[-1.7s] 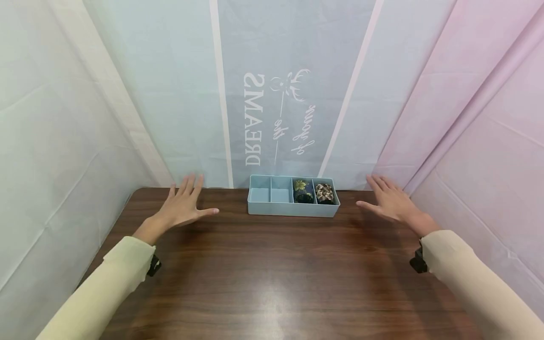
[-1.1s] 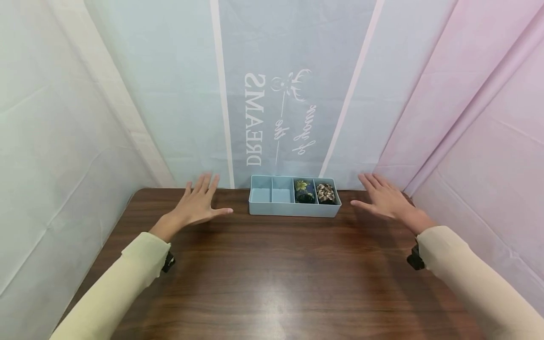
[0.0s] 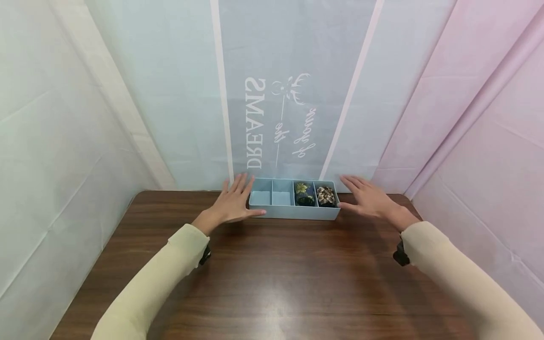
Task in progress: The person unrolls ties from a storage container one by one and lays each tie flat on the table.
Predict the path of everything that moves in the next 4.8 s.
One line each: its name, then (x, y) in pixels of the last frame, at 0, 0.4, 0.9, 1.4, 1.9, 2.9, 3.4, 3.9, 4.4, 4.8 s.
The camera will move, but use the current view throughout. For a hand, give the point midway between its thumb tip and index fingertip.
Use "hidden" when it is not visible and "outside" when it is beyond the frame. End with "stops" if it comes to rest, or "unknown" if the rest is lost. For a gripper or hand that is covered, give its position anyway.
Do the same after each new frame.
right hand: (345, 192) (340, 191) (336, 192) (332, 192) (328, 193) (324, 195) (325, 193) (328, 190) (331, 185) (333, 182)

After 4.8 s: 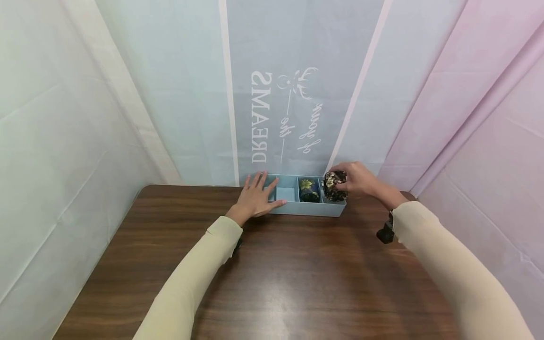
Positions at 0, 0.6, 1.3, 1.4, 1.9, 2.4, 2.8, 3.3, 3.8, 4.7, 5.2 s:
brown floral tie: (334, 185) (331, 192) (319, 207) (318, 208) (312, 218) (304, 230) (301, 233) (298, 236) stops
right hand: (337, 179) (332, 185) (320, 200) (319, 202) (313, 213) (305, 224) (301, 227) (298, 230) (298, 231) stops

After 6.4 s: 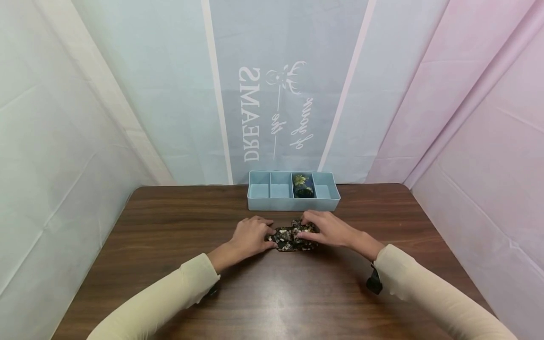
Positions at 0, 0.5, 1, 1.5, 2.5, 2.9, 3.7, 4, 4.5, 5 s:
left hand: (280, 242) (289, 235) (297, 243) (296, 244) (282, 244) (272, 244) (265, 244) (266, 244) (263, 243) (267, 240)
right hand: (305, 233) (308, 231) (308, 231) (306, 234) (309, 235) (312, 230) (314, 233) (314, 234) (319, 230) (323, 230)

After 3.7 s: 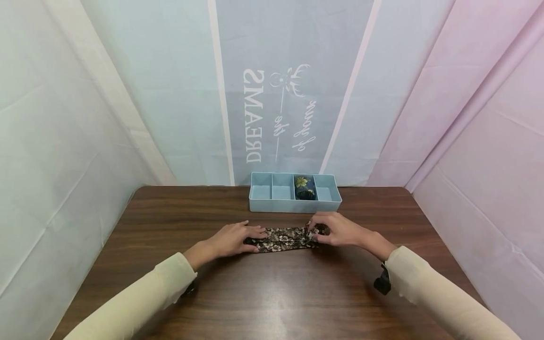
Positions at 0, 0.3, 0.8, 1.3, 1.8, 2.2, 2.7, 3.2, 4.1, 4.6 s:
left hand: (266, 245) (267, 245) (264, 245) (268, 241) (292, 242) (293, 244) (289, 245) (284, 245) (273, 246) (268, 246)
right hand: (315, 235) (316, 236) (320, 232) (324, 232) (319, 234) (319, 234) (325, 233) (326, 234) (329, 231) (335, 230)

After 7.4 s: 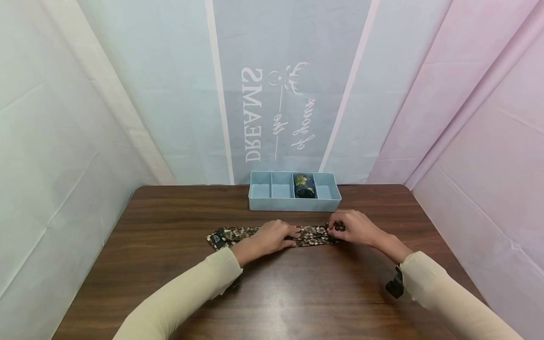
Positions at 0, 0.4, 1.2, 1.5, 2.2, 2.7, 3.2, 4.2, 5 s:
brown floral tie: (304, 236) (299, 236) (293, 237) (293, 237) (308, 236) (309, 235) (308, 235) (303, 236) (293, 237)
left hand: (304, 243) (298, 243) (292, 244) (292, 243) (309, 240) (309, 241) (308, 242) (301, 244) (291, 244)
right hand: (334, 233) (337, 231) (343, 228) (346, 227) (338, 230) (339, 231) (343, 232) (351, 228) (348, 230)

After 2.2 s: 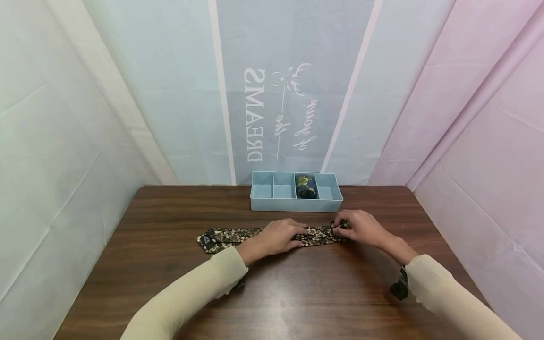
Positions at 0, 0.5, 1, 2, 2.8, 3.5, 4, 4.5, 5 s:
brown floral tie: (309, 236) (310, 236) (310, 236) (304, 237) (294, 238) (294, 237) (251, 233) stops
left hand: (310, 240) (310, 241) (309, 243) (303, 244) (292, 245) (294, 242) (315, 241) stops
right hand: (340, 230) (341, 232) (344, 233) (353, 229) (350, 231) (348, 232) (348, 232) (350, 232) (353, 235)

